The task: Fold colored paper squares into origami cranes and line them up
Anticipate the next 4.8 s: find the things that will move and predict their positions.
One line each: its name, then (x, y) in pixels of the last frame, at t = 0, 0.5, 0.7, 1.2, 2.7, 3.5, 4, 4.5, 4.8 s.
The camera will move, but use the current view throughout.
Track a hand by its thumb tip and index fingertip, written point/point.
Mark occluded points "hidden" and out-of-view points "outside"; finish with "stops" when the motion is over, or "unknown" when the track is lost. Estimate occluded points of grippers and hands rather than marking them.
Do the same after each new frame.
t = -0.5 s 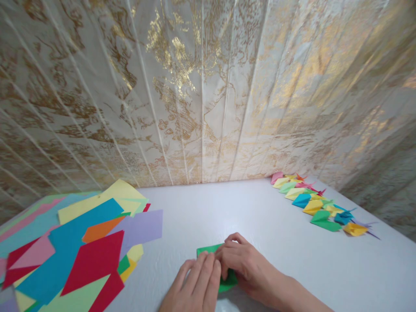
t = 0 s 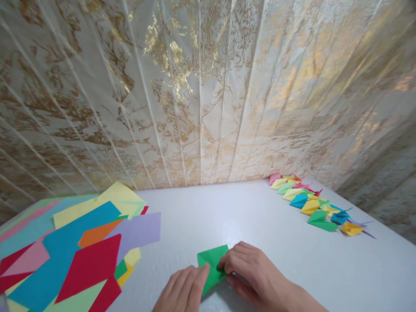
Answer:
green origami paper: (213, 264) (214, 262) (215, 261) (215, 260) (209, 247) (211, 245) (211, 247) (207, 245) (204, 252)
right hand: (232, 279)/(226, 286) (226, 255)/(218, 249) (226, 255)/(216, 255) (222, 250)/(213, 253) (215, 236)/(208, 239) (219, 255)/(207, 234) (235, 251)/(216, 232) (215, 267)/(203, 259) (209, 303)/(201, 276)

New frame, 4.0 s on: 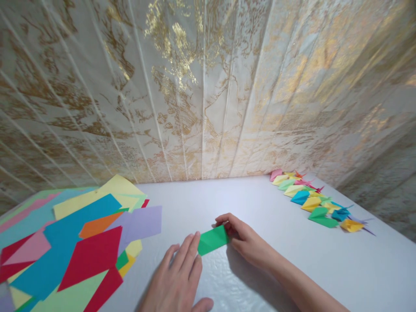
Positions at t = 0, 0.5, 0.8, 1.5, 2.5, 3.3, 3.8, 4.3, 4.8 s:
green origami paper: (211, 240) (207, 238) (204, 245) (207, 250) (203, 239) stops
left hand: (212, 294)/(199, 258) (193, 265)/(209, 241) (187, 268)/(202, 266) (195, 264)/(205, 257) (203, 270)/(203, 245) (196, 269)/(204, 247) (199, 270)/(203, 247) (202, 279)/(197, 253) (193, 259)/(196, 227)
right hand: (235, 244)/(217, 226) (215, 260)/(203, 251) (209, 294)/(201, 268) (216, 281)/(206, 253) (215, 233)/(205, 232) (214, 231)/(205, 232) (209, 240)/(204, 232) (214, 247)/(204, 234) (216, 242)/(206, 228)

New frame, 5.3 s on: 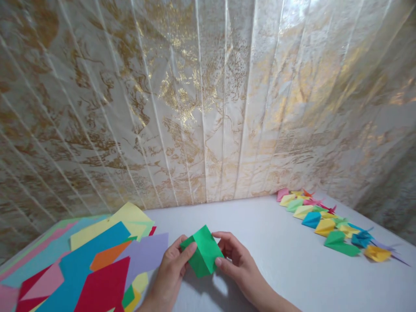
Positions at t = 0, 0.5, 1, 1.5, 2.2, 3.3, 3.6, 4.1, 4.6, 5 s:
green origami paper: (203, 251) (199, 264) (197, 276) (205, 277) (209, 273) (204, 260) (203, 265) (202, 263) (198, 262) (205, 248)
left hand: (198, 244)/(195, 249) (198, 246)/(190, 256) (204, 254)/(200, 259) (205, 254)/(202, 242) (204, 254)/(203, 243) (207, 260)/(201, 237) (205, 257)/(204, 242) (208, 260)/(203, 248) (204, 257)/(196, 248) (211, 260)/(217, 259)
right hand: (216, 259)/(211, 238) (215, 264)/(205, 261) (211, 271)/(207, 278) (217, 262)/(214, 268) (216, 254)/(216, 260) (216, 254)/(212, 246) (217, 254)/(213, 254) (214, 257)/(211, 262) (207, 268)/(214, 273) (214, 262)/(214, 268)

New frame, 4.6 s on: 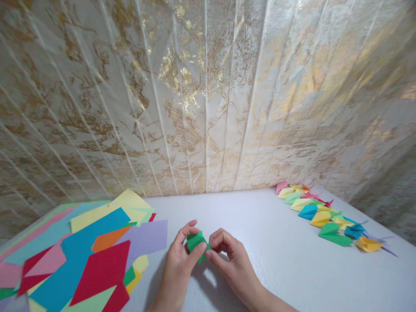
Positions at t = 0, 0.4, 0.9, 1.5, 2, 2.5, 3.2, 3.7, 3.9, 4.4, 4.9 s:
green origami paper: (197, 245) (205, 233) (208, 246) (208, 242) (204, 248) (203, 250) (205, 254) (207, 253) (209, 254) (209, 254) (212, 258)
left hand: (204, 241)/(195, 233) (210, 244)/(215, 243) (204, 246)/(211, 253) (207, 248)/(207, 262) (211, 248)/(203, 258) (210, 252)/(201, 264) (205, 238)/(204, 256) (193, 262)/(207, 247) (197, 277)/(212, 259) (197, 291)/(208, 260) (184, 285)/(213, 264)
right hand: (206, 251)/(213, 256) (213, 246)/(213, 251) (216, 243)/(205, 237) (212, 243)/(210, 246) (209, 243)/(208, 242) (206, 245)/(207, 249) (210, 241)/(208, 240) (216, 244)/(208, 245) (216, 243)/(206, 245) (220, 247)/(209, 248) (218, 267)/(214, 264)

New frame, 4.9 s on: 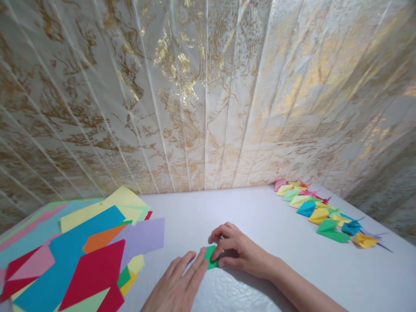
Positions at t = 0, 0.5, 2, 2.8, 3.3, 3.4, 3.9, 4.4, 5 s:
left hand: (182, 284)/(212, 262) (193, 294)/(206, 277) outside/(214, 270) (204, 310)/(212, 269) outside/(213, 268) outside/(214, 268) outside/(214, 265) outside/(212, 266) (196, 267)/(207, 263)
right hand: (217, 266)/(213, 263) (214, 257)/(213, 260) (211, 254)/(213, 257) (216, 257)/(211, 251) (217, 256)/(212, 250) (222, 250)/(213, 247) (217, 256)/(213, 244) (224, 273)/(211, 251) (221, 262)/(208, 267)

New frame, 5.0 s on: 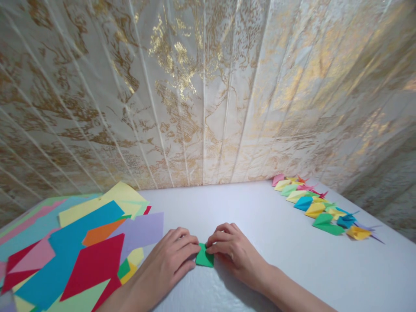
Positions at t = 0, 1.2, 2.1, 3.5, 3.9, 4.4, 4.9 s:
green origami paper: (205, 256) (206, 254) (207, 254) (205, 256) (206, 255) (210, 261) (214, 249)
left hand: (194, 260)/(204, 256) (197, 251)/(200, 258) (199, 251)/(199, 258) (196, 252)/(205, 256) (197, 251)/(209, 245) (196, 258)/(200, 267) (203, 259)/(217, 257)
right hand: (218, 254)/(205, 259) (221, 271)/(205, 273) (221, 270)/(208, 275) (215, 278)/(207, 276) (232, 270)/(219, 280) (211, 276)/(214, 255) (216, 250)/(217, 255)

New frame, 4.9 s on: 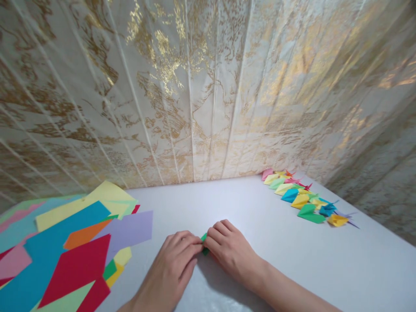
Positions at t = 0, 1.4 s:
left hand: (193, 254)/(206, 252) (195, 267)/(208, 265)

